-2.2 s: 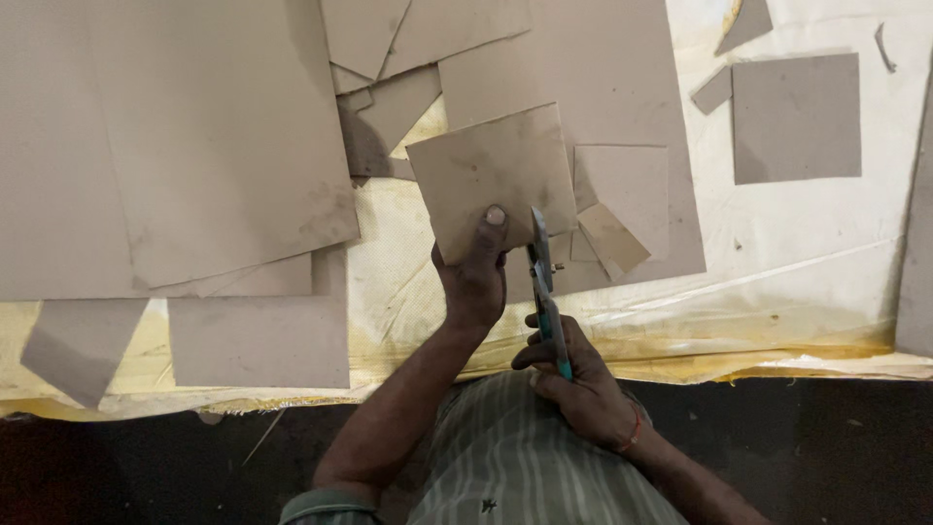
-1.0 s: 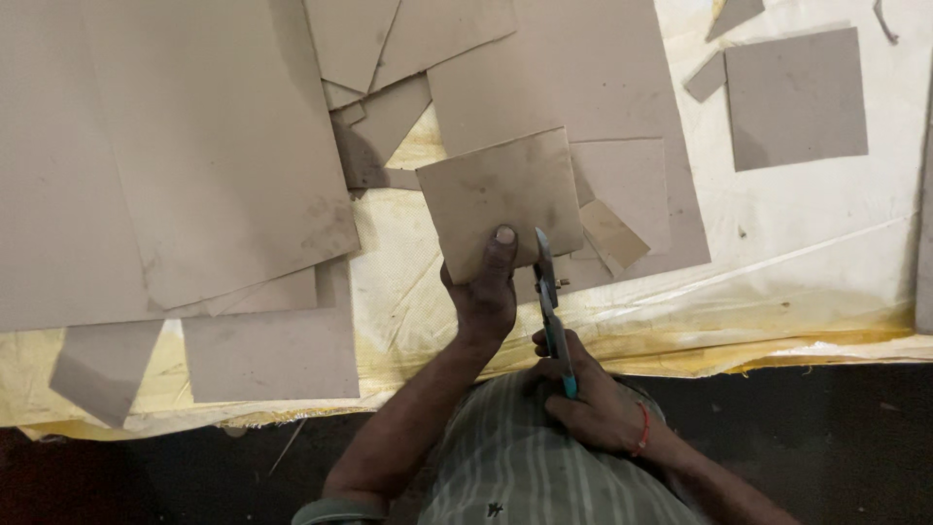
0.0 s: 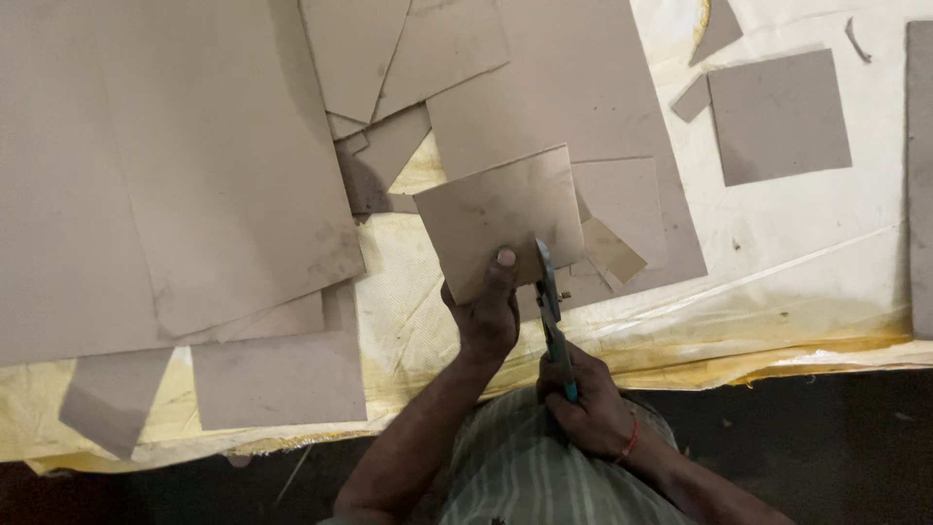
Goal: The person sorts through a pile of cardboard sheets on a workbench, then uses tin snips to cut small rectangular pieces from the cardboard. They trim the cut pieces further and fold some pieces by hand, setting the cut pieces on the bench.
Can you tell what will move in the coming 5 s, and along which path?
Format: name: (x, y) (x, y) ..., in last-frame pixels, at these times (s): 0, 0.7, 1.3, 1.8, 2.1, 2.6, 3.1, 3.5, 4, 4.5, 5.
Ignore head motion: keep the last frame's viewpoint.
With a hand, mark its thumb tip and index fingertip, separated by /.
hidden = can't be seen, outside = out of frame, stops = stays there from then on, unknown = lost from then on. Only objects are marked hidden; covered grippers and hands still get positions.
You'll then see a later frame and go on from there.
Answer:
tin snips with teal handles: (551, 312) (547, 309) (546, 300) (559, 300) (572, 279) (619, 254) (563, 293) (552, 300) (556, 306) stops
folded brown cardboard piece: (500, 222) (507, 237) (508, 253) (519, 272) (531, 284) (535, 274) (462, 187) (493, 192) (510, 202) (513, 211) (514, 213)
narrow folded cardboard strip: hidden hidden hidden hidden (584, 261) (580, 238) stops
left hand: (503, 253)/(505, 265) (512, 272)/(511, 271) (518, 284)/(516, 285) (532, 299)/(537, 295) (541, 305)/(543, 297) (486, 306)/(490, 268) (448, 204)/(455, 200) (481, 208)/(486, 200) (498, 216)/(504, 222) (502, 225)/(510, 218) (503, 229)/(509, 220)
right hand: (558, 398)/(550, 394) (550, 394)/(543, 389) (544, 387)/(538, 364) (553, 382)/(545, 359) (551, 358)/(546, 349) (572, 305)/(564, 308) (562, 377)/(547, 337) (571, 399)/(542, 321) (567, 410)/(541, 328) (566, 419)/(540, 329) (560, 405)/(535, 341)

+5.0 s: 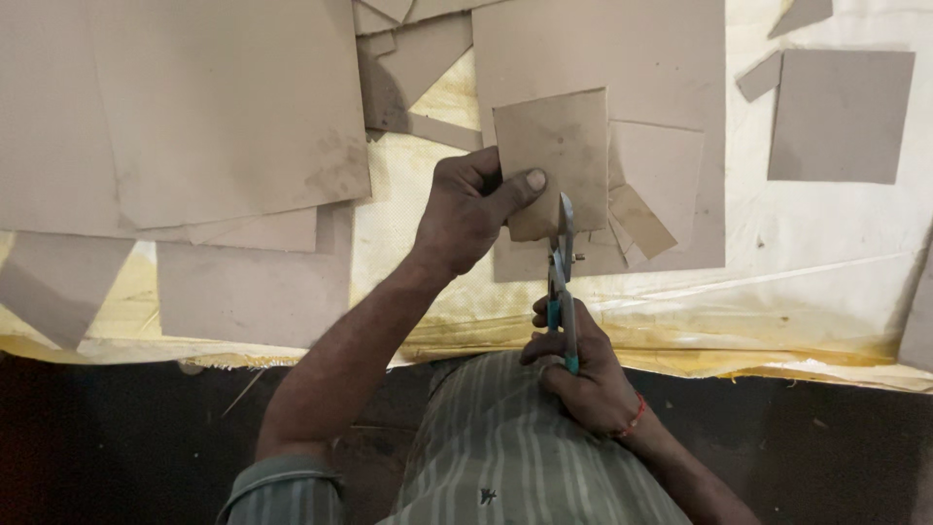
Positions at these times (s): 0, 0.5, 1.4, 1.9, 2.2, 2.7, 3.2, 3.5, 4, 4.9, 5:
tin snips with teal handles: (563, 277) (564, 269) (565, 275) (566, 268) (562, 268) (569, 242) (519, 256) (506, 254) (489, 254) (496, 265) (497, 261)
folded brown cardboard piece: (553, 162) (560, 161) (551, 201) (548, 213) (542, 223) (539, 260) (425, 163) (439, 154) (426, 159) (439, 167) (439, 167)
left hand: (539, 177)/(545, 168) (544, 176)/(549, 169) (542, 215)/(550, 206) (541, 228)/(547, 227) (540, 232)/(545, 236) (547, 261)/(544, 274) (432, 169)/(439, 167) (449, 161)/(461, 162) (436, 175)/(445, 174) (450, 185)/(458, 183) (452, 186)/(458, 184)
right hand: (551, 370)/(537, 302) (546, 358)/(540, 353) (554, 354)/(541, 344) (558, 346)/(545, 319) (550, 336)/(545, 331) (552, 313)/(546, 298) (529, 341)/(517, 330) (507, 339)/(491, 324) (483, 340)/(464, 324) (483, 336)/(464, 323) (483, 314)/(472, 308)

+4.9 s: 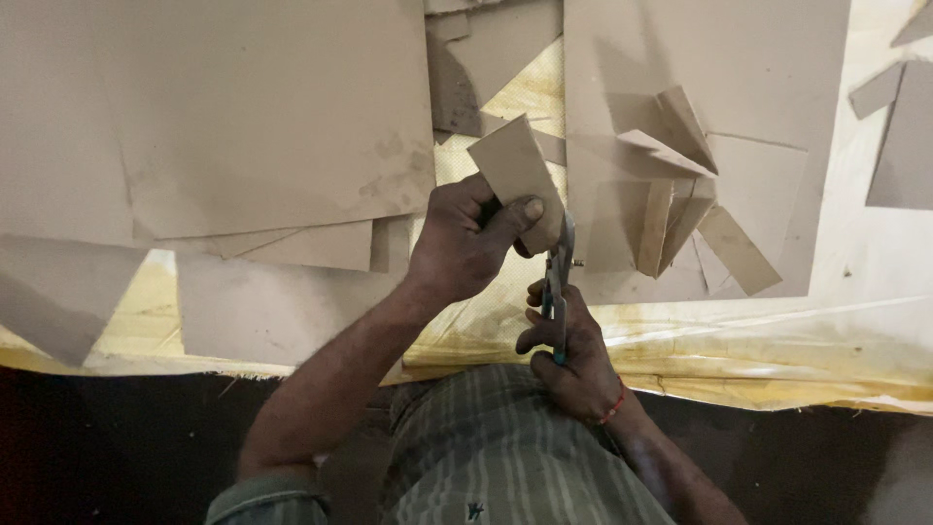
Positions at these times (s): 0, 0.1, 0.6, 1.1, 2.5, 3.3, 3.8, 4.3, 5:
tin snips with teal handles: (558, 283) (557, 276) (548, 274) (581, 247) (535, 270) (522, 267) (544, 237) (589, 242) (581, 248)
folded brown cardboard piece: (518, 181) (516, 181) (507, 198) (475, 204) (491, 163) (482, 172) (486, 200) (514, 258) (550, 306)
left hand: (532, 203)/(537, 199) (533, 203)/(536, 199) (519, 219)/(525, 209) (482, 221)/(490, 185) (507, 187)/(517, 189) (502, 199)/(512, 198) (510, 226)/(516, 229) (517, 280)/(521, 278) (514, 349)/(536, 335)
right hand: (543, 359)/(524, 345) (539, 333)/(529, 328) (535, 338)/(524, 332) (541, 330)/(530, 316) (524, 367)/(511, 273) (506, 325)/(499, 319) (512, 301)/(504, 295) (565, 306)/(590, 284) (571, 275)/(561, 255)

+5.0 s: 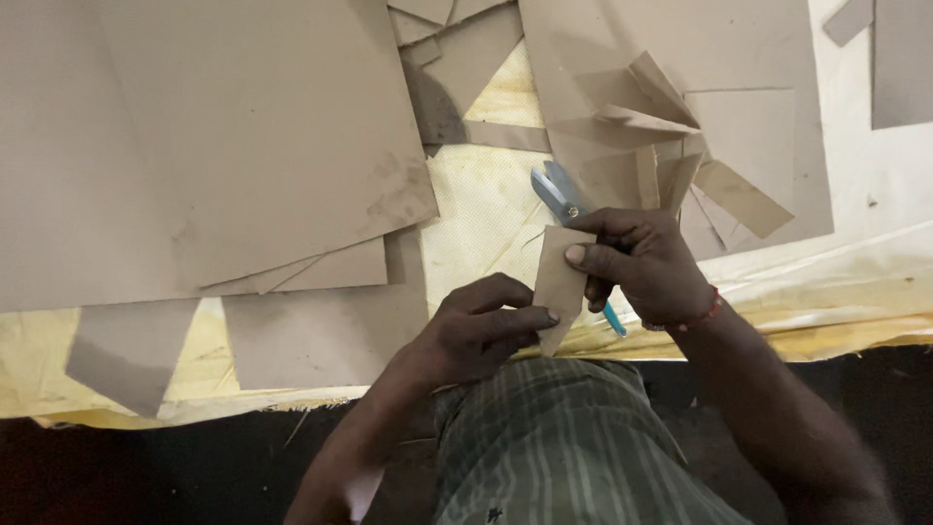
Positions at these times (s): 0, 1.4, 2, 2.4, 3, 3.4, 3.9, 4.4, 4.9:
tin snips with teal handles: (579, 226) (579, 226) (579, 226) (579, 226) (576, 222) (591, 228) (608, 337) (568, 301) (581, 306)
folded brown cardboard piece: (561, 286) (548, 263) (548, 276) (539, 279) (536, 252) (519, 240) stops
left hand: (534, 333)/(550, 313) (548, 269)/(537, 246) (566, 300)/(561, 303) (556, 307)/(548, 298) (527, 265)/(533, 245) (526, 239)/(517, 219) (526, 227)/(510, 218) stops
right hand: (577, 254)/(565, 238) (578, 264)/(551, 244) (572, 269)/(561, 259) (551, 264)/(539, 262) (576, 259)/(594, 225) (616, 292)/(625, 235) (620, 371)/(607, 321) (599, 355)/(596, 339) (607, 345)/(606, 333)

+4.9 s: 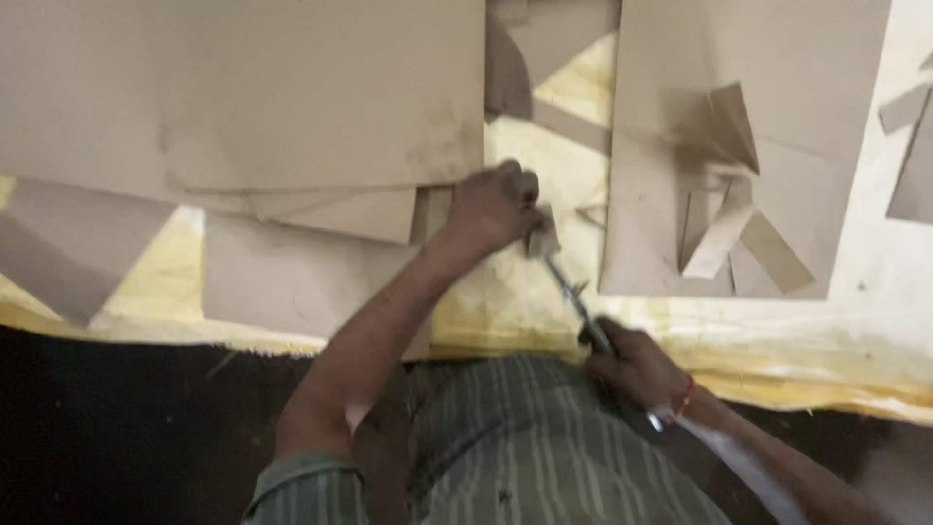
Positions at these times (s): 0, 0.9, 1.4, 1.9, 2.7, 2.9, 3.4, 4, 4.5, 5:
tin snips with teal handles: (583, 314) (645, 239) (645, 239) (645, 239) (645, 239) (645, 239) (628, 246) (565, 255) stops
folded brown cardboard piece: (542, 232) (561, 250) (560, 267) (562, 272) (556, 279) (542, 272) (528, 207) (513, 137) (520, 145) (530, 153)
left hand: (550, 228)/(531, 202) (554, 300)/(545, 242) (527, 262)/(562, 231) (538, 277)/(536, 250) (537, 310)/(560, 286) (541, 295)/(549, 269) (537, 231)/(528, 170) (526, 163)/(511, 98) (527, 173)/(513, 124) (533, 182)/(522, 118)
right hand: (589, 355)/(589, 343) (571, 259)/(569, 246) (588, 281)/(596, 276) (580, 318)/(584, 316) (576, 318)/(567, 314) (588, 315)/(593, 295) (624, 327)/(641, 320) (553, 348)/(545, 286) (536, 357)/(539, 332) (550, 350)/(528, 311)

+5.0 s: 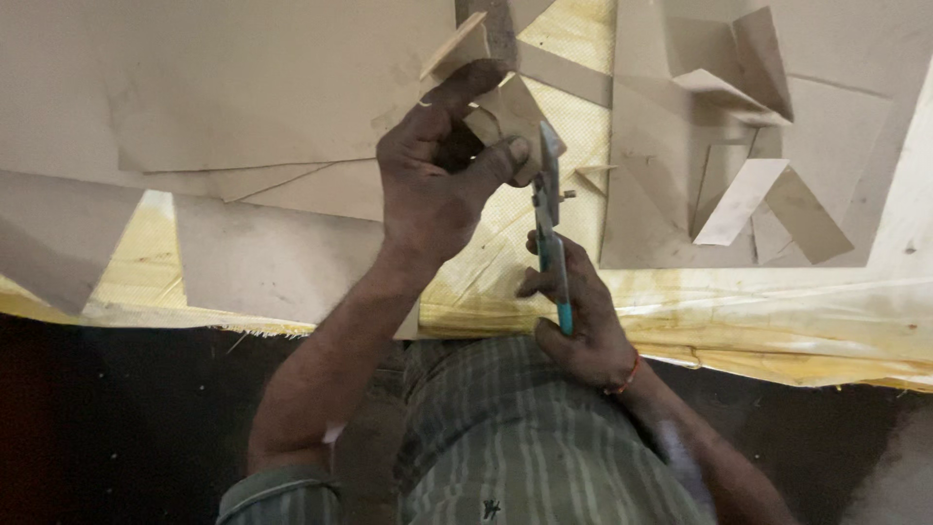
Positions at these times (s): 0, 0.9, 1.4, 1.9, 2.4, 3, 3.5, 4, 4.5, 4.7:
folded brown cardboard piece: (510, 111) (527, 114) (530, 119) (528, 102) (524, 91) (555, 98) (576, 102) (585, 111) stops
left hand: (517, 144)/(498, 70) (537, 146)/(520, 80) (545, 149)/(526, 75) (533, 159)/(512, 69) (527, 149)/(484, 121) (525, 152)/(525, 133) (528, 163)/(530, 148) stops
right hand: (548, 326)/(522, 287) (561, 342)/(519, 322) (555, 330)/(534, 323) (550, 318)/(533, 307) (554, 335)/(522, 287) (570, 357)/(532, 311) (568, 364)/(533, 288) (561, 337)/(534, 323) (555, 328)/(537, 314) (550, 325)/(535, 315)

